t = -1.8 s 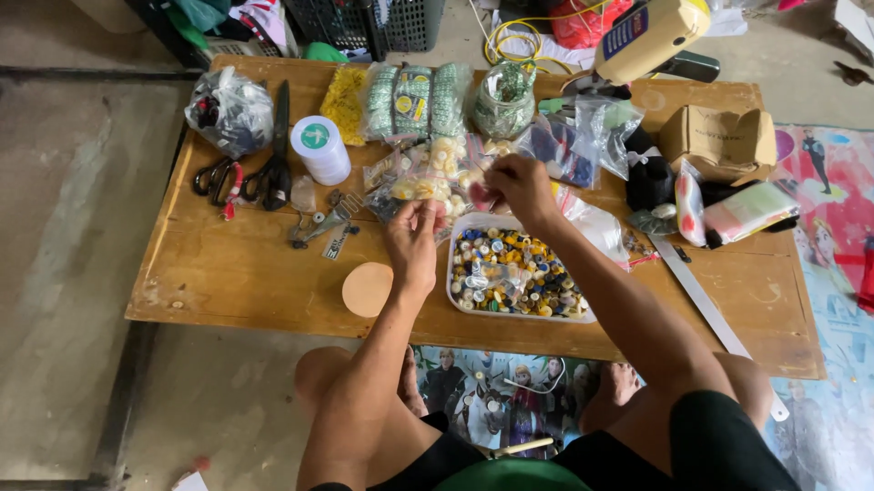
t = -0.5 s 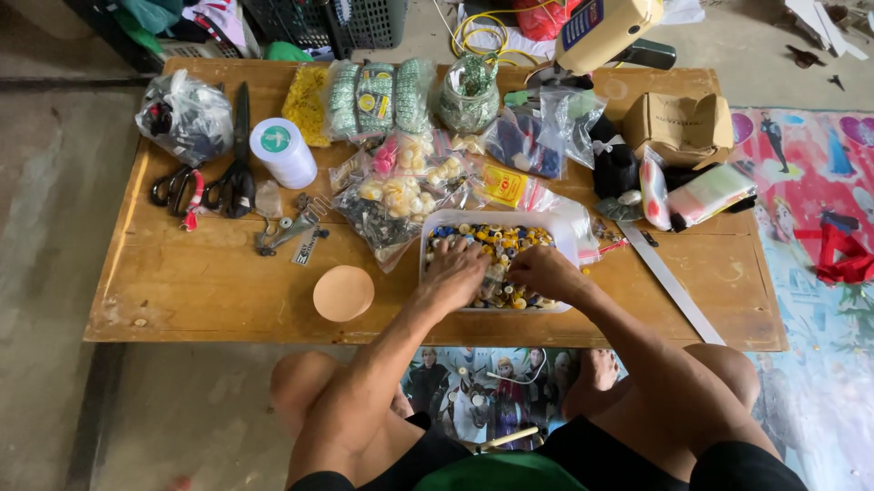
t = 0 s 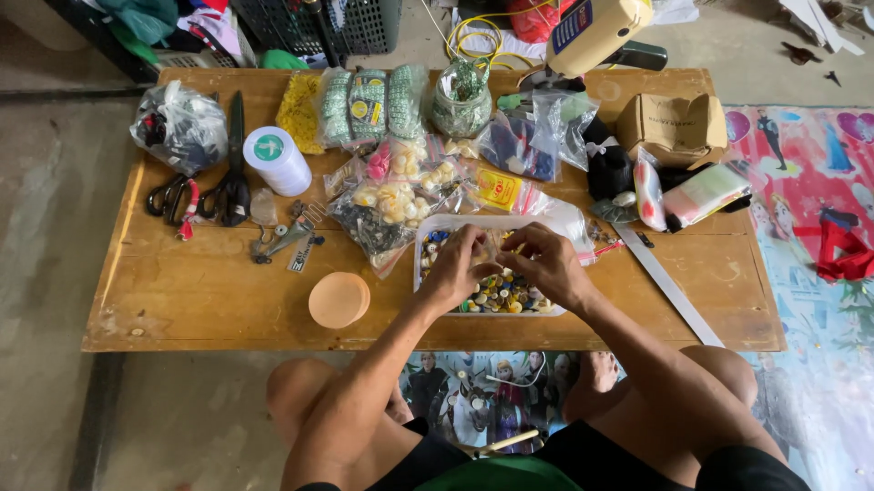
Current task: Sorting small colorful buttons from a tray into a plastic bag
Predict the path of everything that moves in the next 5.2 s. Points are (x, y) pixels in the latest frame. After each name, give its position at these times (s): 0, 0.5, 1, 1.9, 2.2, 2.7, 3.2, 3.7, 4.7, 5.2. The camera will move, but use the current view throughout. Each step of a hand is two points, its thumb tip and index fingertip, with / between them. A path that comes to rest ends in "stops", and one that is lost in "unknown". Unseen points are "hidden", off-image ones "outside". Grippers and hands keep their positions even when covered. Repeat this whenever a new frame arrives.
small clear zip plastic bag: (486, 251) (488, 254) (472, 252) (414, 261) (424, 258) (430, 258) (436, 256) (456, 261) (408, 242) (419, 246)
left hand: (501, 274)/(486, 247) (501, 266)/(499, 239) (497, 262)/(489, 237) (441, 266)/(432, 238) (448, 268)/(440, 238) (456, 268)/(448, 237) (463, 269)/(457, 244) (486, 269)/(478, 239) (438, 252)/(420, 218) (449, 257)/(435, 222)
right hand: (497, 258)/(504, 248) (488, 255)/(488, 250) (485, 240)/(476, 233) (453, 297)/(451, 292) (464, 289)/(462, 285) (460, 301)/(456, 295) (476, 248)/(474, 238) (472, 249)/(469, 237) (438, 286)/(436, 281) (454, 295)/(453, 294)

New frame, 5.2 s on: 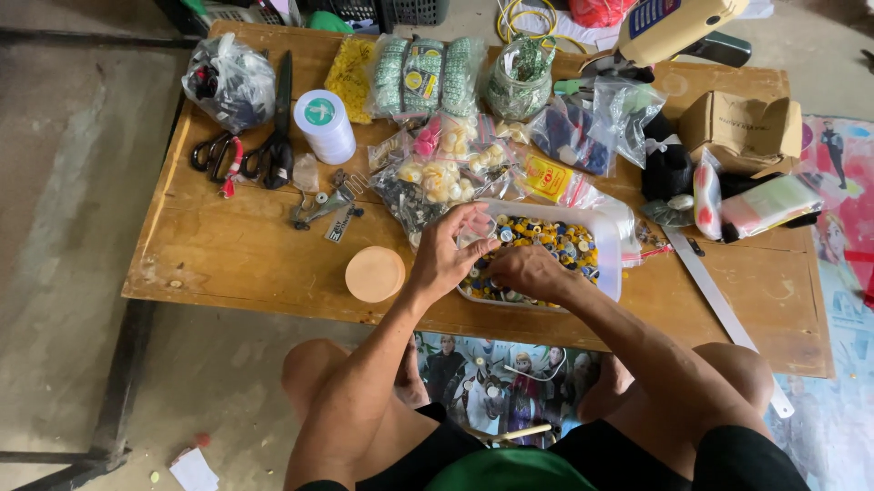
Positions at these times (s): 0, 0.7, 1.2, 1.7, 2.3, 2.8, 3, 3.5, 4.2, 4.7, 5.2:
small clear zip plastic bag: (475, 229) (481, 233) (509, 241) (487, 227) (492, 232) (505, 243) (515, 251) (493, 231) (497, 234) (514, 245) (503, 235)
left hand: (498, 243)/(487, 206) (502, 247)/(494, 212) (528, 259)/(522, 228) (512, 242)/(502, 205) (516, 249)/(509, 214) (525, 260)/(521, 226) (534, 270)/(533, 233) (516, 244)/(507, 211) (520, 249)/(511, 218) (536, 265)/(533, 233) (525, 252)/(517, 218)
right hand: (488, 282)/(488, 282) (505, 259)/(502, 244) (525, 232)/(518, 213) (512, 289)/(507, 287) (525, 278)/(522, 283) (549, 241)/(543, 233) (534, 251)/(528, 249) (540, 267)/(538, 259) (546, 262)/(545, 257) (539, 245)/(534, 236) (540, 270)/(533, 267)

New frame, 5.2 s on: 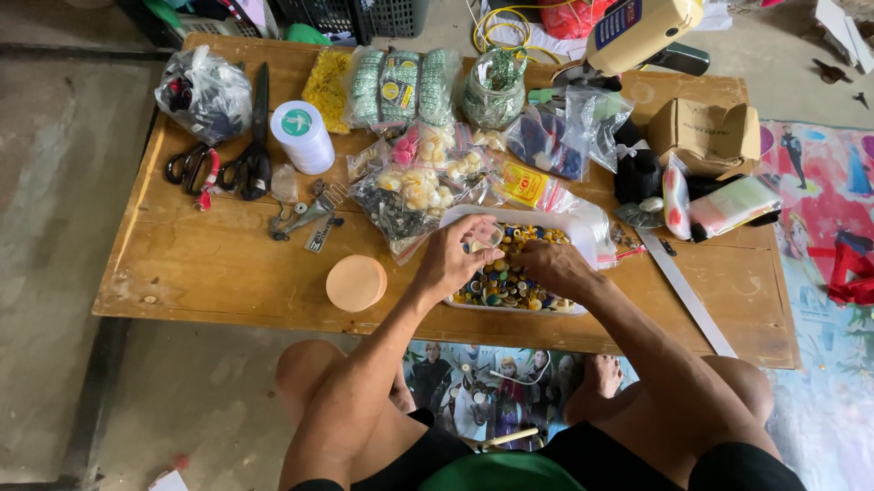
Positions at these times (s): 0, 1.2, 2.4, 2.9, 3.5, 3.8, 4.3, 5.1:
small clear zip plastic bag: (482, 239) (462, 235) (455, 227) (476, 238) (458, 227) (471, 236) (450, 222) (451, 226)
left hand: (504, 255)/(495, 222) (483, 247)/(474, 215) (474, 238)/(464, 210) (498, 251)/(490, 224) (477, 237)/(467, 209) (488, 251)/(482, 222) (465, 232)/(454, 204) (470, 236)/(460, 208)
right hand: (521, 272)/(514, 270) (499, 257)/(498, 255) (491, 241)/(491, 246) (488, 234)/(486, 228) (501, 267)/(499, 266) (509, 241)/(509, 235) (489, 238)/(486, 231) (491, 236)/(490, 233)

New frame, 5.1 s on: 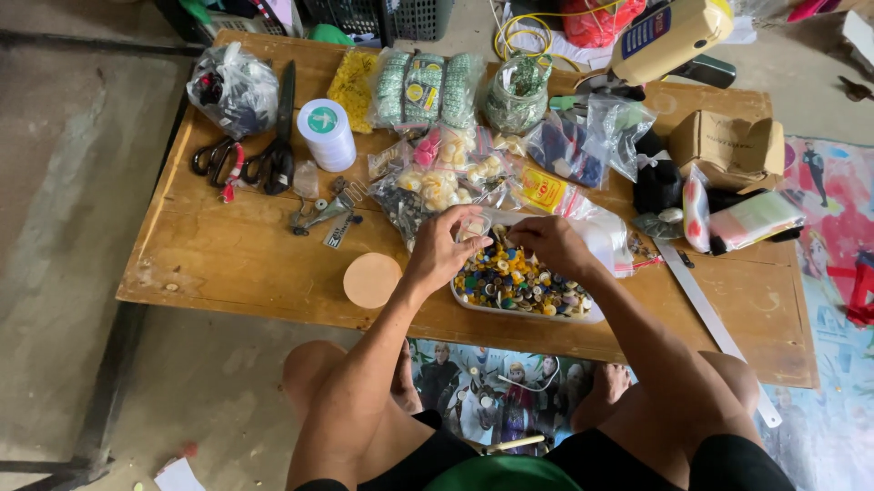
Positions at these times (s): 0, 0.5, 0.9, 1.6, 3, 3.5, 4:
small clear zip plastic bag: (471, 229) (497, 246) (472, 224) (474, 227) (498, 230) (523, 250) (517, 256)
left hand: (490, 240)/(481, 212) (516, 260)/(511, 229) (490, 234)/(480, 204) (490, 236)/(480, 207) (517, 246)/(513, 216) (542, 266)/(545, 230) (535, 251)/(535, 255)
right hand: (509, 241)/(508, 238) (511, 232)/(508, 221) (493, 241)/(494, 234) (505, 236)/(502, 228) (542, 277)/(541, 277) (540, 240)/(537, 232) (533, 244)/(529, 232)

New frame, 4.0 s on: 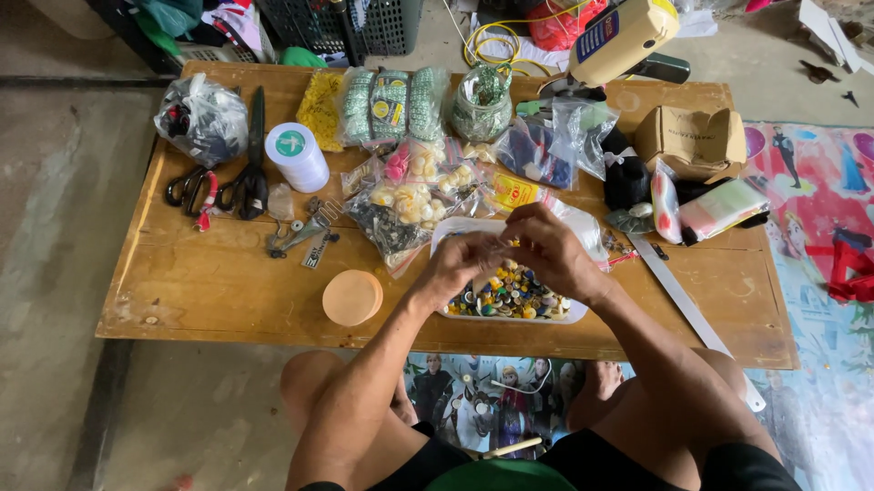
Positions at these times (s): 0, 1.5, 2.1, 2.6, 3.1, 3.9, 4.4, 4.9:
small clear zip plastic bag: (488, 262) (448, 238) (444, 238) (466, 243) (495, 249) (473, 238) stops
left hand: (504, 256)/(506, 259) (469, 244)/(462, 218) (464, 248)/(458, 222) (487, 255)/(483, 230) (514, 269)/(505, 251) (486, 249)/(487, 222) (488, 251)/(489, 225) (489, 254)/(490, 229)
right hand: (502, 249)/(498, 238) (456, 262)/(466, 253) (454, 268)/(467, 264) (504, 259)/(500, 249) (523, 235)/(522, 226) (514, 248)/(504, 241) (515, 276)/(519, 269) (502, 275)/(500, 269)

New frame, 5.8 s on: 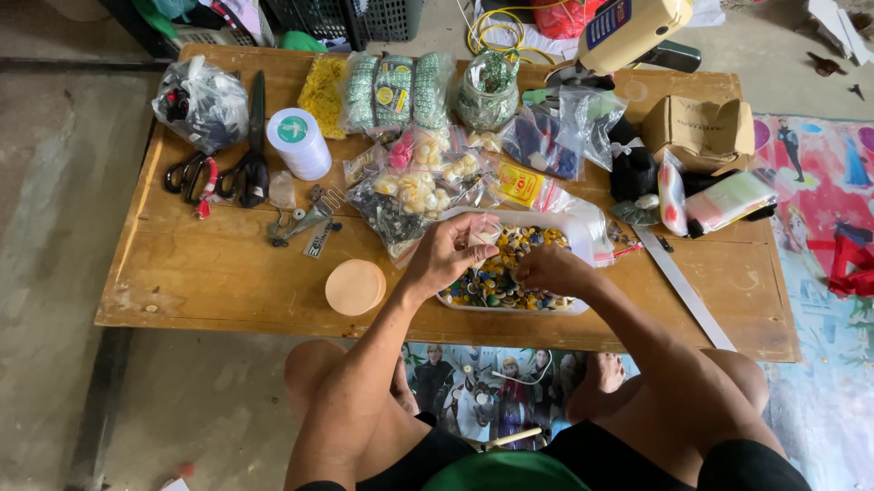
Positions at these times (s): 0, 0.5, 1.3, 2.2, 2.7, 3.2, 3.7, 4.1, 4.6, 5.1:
small clear zip plastic bag: (482, 236) (482, 237) (496, 246) (466, 231) (463, 240) (478, 243) (498, 238) (500, 240) (494, 245) (495, 249)
left hand: (498, 249)/(498, 225) (499, 250)/(500, 222) (515, 269)/(513, 240) (481, 237)/(478, 206) (468, 231)/(481, 220) (471, 215)/(494, 201) (495, 228)/(512, 223) (499, 230)/(505, 227) (495, 232)/(498, 236) (494, 240)/(494, 243)
right hand: (521, 289)/(517, 280) (518, 271)/(514, 265) (530, 243)/(526, 235) (458, 273)/(463, 263) (484, 244)/(484, 237) (538, 214)/(538, 214) (505, 224)/(507, 225) (507, 230)/(507, 229) (504, 240)/(504, 236) (505, 247)/(500, 245)

